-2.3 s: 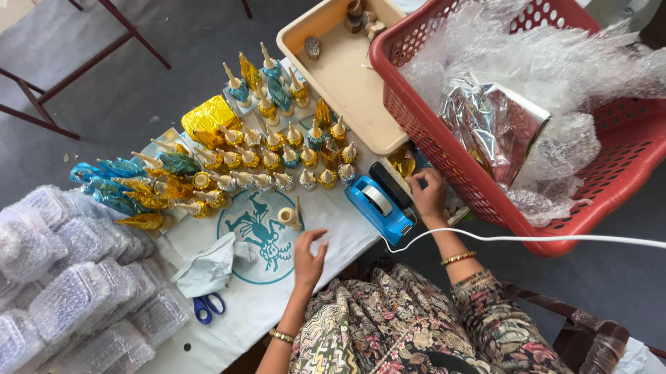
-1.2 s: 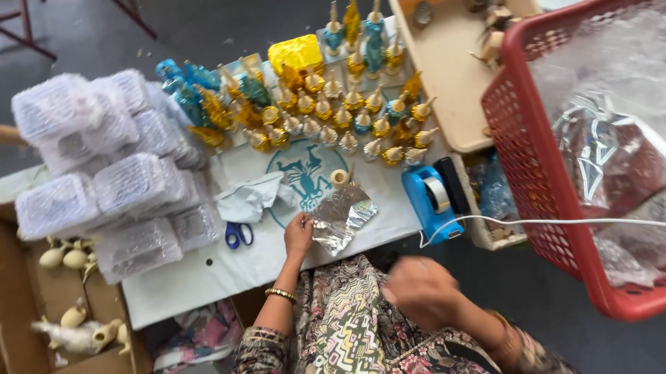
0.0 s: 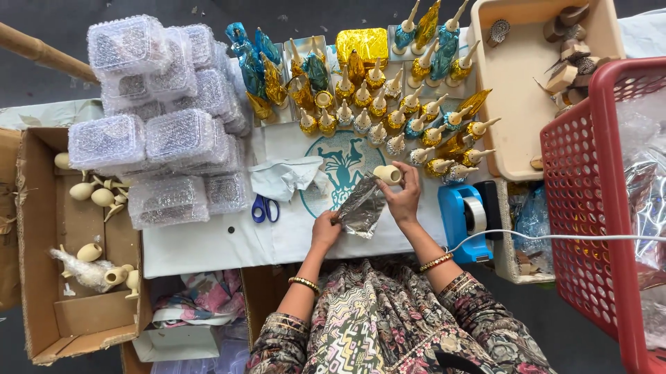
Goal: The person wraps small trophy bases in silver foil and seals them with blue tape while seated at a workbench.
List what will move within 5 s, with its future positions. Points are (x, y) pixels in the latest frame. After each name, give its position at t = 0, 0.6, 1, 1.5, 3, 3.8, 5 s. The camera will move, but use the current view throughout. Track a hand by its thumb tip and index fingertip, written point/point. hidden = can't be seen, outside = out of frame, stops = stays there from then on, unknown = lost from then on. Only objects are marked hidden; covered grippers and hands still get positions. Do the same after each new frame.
silver and gold foil sheet: (361, 206) (359, 198) (353, 189) (351, 198) (359, 192) (364, 199) (509, 192)
small cream wooden goblet-shaped trophy base: (388, 175) (351, 206) (351, 202) (354, 207) (361, 212) (394, 203) (400, 196)
left hand: (338, 223)/(339, 214) (335, 228)/(333, 228) (337, 223)/(337, 229) (336, 226)/(323, 210) (348, 224)/(351, 221) (354, 225)/(357, 220) (378, 224)/(377, 198)
right hand: (378, 180)/(393, 162) (352, 219)/(354, 196) (356, 212)/(353, 191) (363, 218)/(357, 195) (371, 219)/(367, 202) (395, 212)/(392, 194) (498, 195)/(493, 200)

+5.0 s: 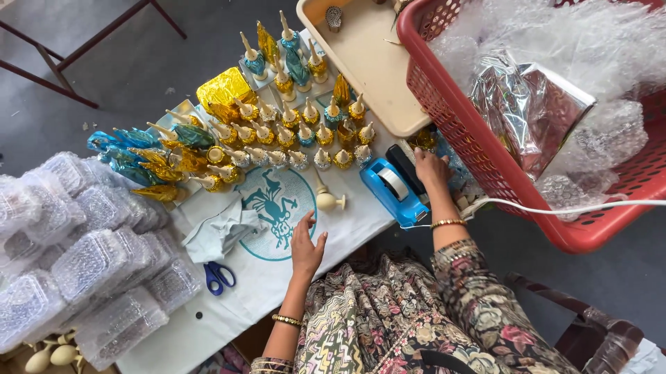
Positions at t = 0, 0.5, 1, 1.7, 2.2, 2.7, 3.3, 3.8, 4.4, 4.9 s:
pale blue wiping cloth: (220, 232) (220, 232) (220, 232) (220, 232) (220, 232) (220, 232) (220, 232) (220, 232) (220, 232) (203, 238)
blue foil sheets: (454, 164) (454, 164) (454, 164) (454, 164) (441, 158) (428, 152) (411, 145) (411, 146) (419, 140) (419, 140)
left hand: (325, 234)/(312, 212) (321, 242)/(316, 229) (321, 242)/(317, 230) (321, 244)/(316, 232) (328, 235)/(326, 224) (419, 169)/(422, 160) (401, 162)/(399, 152) (401, 165)/(398, 153) (308, 237)/(307, 227) (251, 226)/(230, 222)
right hand: (416, 149)/(418, 154) (414, 141)/(416, 136) (421, 145)/(425, 134) (421, 143)/(436, 125) (417, 164)/(430, 141) (416, 180)/(421, 164) (424, 161)/(425, 138) (417, 166)/(418, 151) (404, 211)/(403, 217) (330, 215)/(314, 200)

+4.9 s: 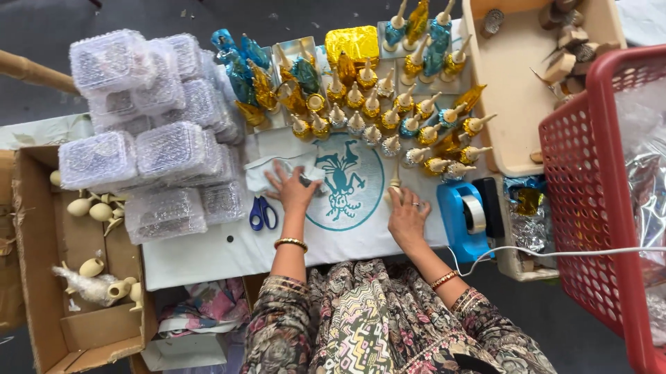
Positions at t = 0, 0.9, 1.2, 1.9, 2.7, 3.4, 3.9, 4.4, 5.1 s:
small cream wooden goblet-shaped trophy base: (394, 194) (358, 205) (365, 199) (364, 198) (369, 206) (368, 210) (375, 208) (368, 210) (373, 213)
pale blue wiping cloth: (277, 173) (351, 188) (352, 193) (346, 194) (361, 185) (357, 194) (371, 193) (360, 192) (366, 194)
left hand: (322, 184)/(304, 171) (356, 185)/(355, 185) (358, 191)/(356, 181) (344, 188)/(346, 169) (366, 188)/(363, 192) (362, 193)/(358, 200) (372, 199)/(365, 190) (362, 192)/(359, 199) (367, 198)/(358, 200)
right hand: (399, 210)/(391, 190) (361, 218)/(362, 202) (368, 206)/(360, 192) (360, 208)/(369, 181) (371, 221)/(377, 208) (372, 226)/(374, 217) (370, 218)/(370, 211) (373, 223)/(374, 213) (368, 228)/(376, 223)

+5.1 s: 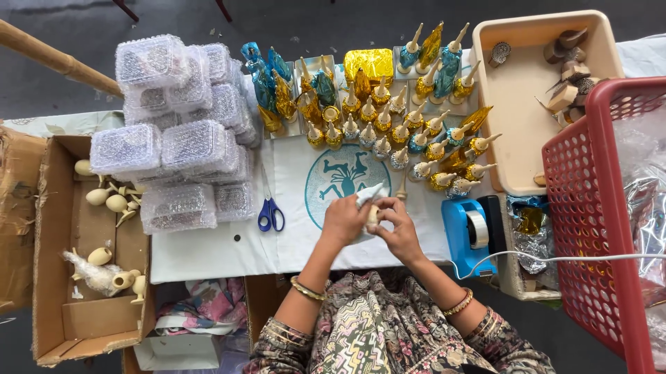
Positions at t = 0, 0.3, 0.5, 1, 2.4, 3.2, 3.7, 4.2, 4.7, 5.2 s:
small cream wooden goblet-shaped trophy base: (373, 216) (354, 228) (357, 188) (358, 180) stops
thin wooden spire lid: (403, 188) (403, 188) (403, 188) (400, 193) (377, 216) (365, 197) (376, 205) (380, 224) (397, 184) (392, 176)
pale blue wiping cloth: (368, 196) (334, 206) (306, 205) (324, 228) (369, 208) (374, 199) (373, 209) (371, 231) (341, 208) (348, 212)
left hand: (369, 202)/(359, 205) (333, 203)/(343, 205) (291, 207)/(303, 202) (346, 231)/(337, 213) (376, 208)/(367, 200) (376, 203)/(374, 197) (375, 213)/(369, 204) (366, 230)/(371, 217) (339, 203)/(343, 204) (350, 215)/(348, 196)
right hand: (367, 230)/(376, 226) (361, 244)/(365, 240) (361, 196)/(364, 190) (406, 189)/(399, 181) (375, 215)/(370, 218) (379, 203)/(373, 207) (378, 205)/(379, 195) (381, 230)/(376, 214) (399, 190)/(403, 178) (363, 209)/(362, 199)

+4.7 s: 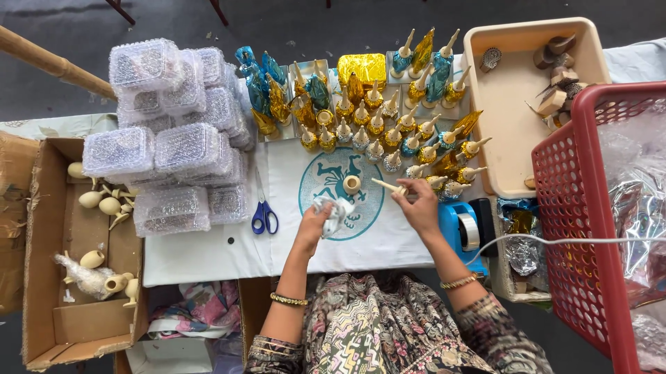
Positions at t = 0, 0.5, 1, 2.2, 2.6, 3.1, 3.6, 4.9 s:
small cream wooden goblet-shaped trophy base: (352, 184) (352, 184) (352, 184) (352, 184) (352, 185) (370, 204) (365, 203) (357, 206)
pale blue wiping cloth: (335, 213) (342, 217) (351, 223) (381, 223) (375, 227) (382, 202) (378, 204) (372, 201)
left hand: (333, 208)/(337, 208) (345, 219)/(342, 200) (359, 231)/(354, 202) (373, 226)/(371, 213) (357, 194)/(343, 169) (376, 210)/(369, 196) (366, 213)/(360, 198) (348, 215)/(347, 201)
right hand: (392, 194)/(397, 182) (357, 213)/(356, 204) (358, 218)/(360, 217) (379, 232)/(381, 211) (379, 242)/(380, 220) (374, 219)/(379, 195) (364, 217)/(367, 201) (368, 210)/(360, 192)

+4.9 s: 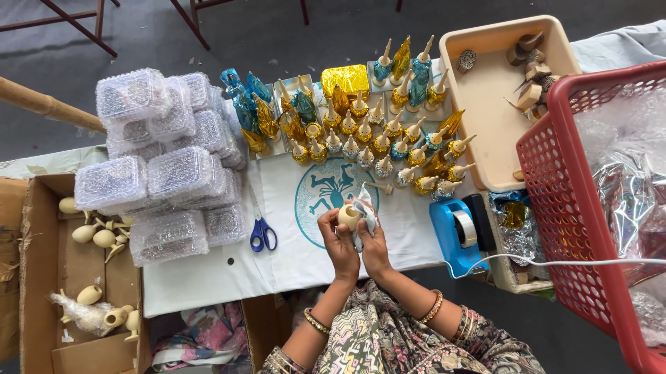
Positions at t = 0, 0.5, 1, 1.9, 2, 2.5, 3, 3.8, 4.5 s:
small cream wooden goblet-shaped trophy base: (350, 216) (355, 215) (353, 220) (357, 219) (354, 218) (354, 222) (353, 222) (358, 227) (335, 244)
pale blue wiping cloth: (365, 210) (369, 207) (367, 209) (372, 203) (369, 207) (368, 206) (368, 206) (369, 207) (349, 233)
left hand: (343, 225)/(341, 212) (342, 215)/(345, 210) (334, 216)/(345, 213) (360, 223)/(354, 213) (354, 220)/(348, 211) (359, 223)/(348, 213) (349, 223)/(343, 215) (359, 229)/(358, 215) (348, 238)/(343, 235)
right hand: (362, 219)/(353, 202) (371, 213)/(356, 200) (367, 215)/(355, 201) (376, 205)/(357, 199) (372, 209)/(356, 201) (368, 211)/(358, 203) (368, 212)/(355, 207) (374, 208)/(359, 203) (345, 240)/(349, 221)

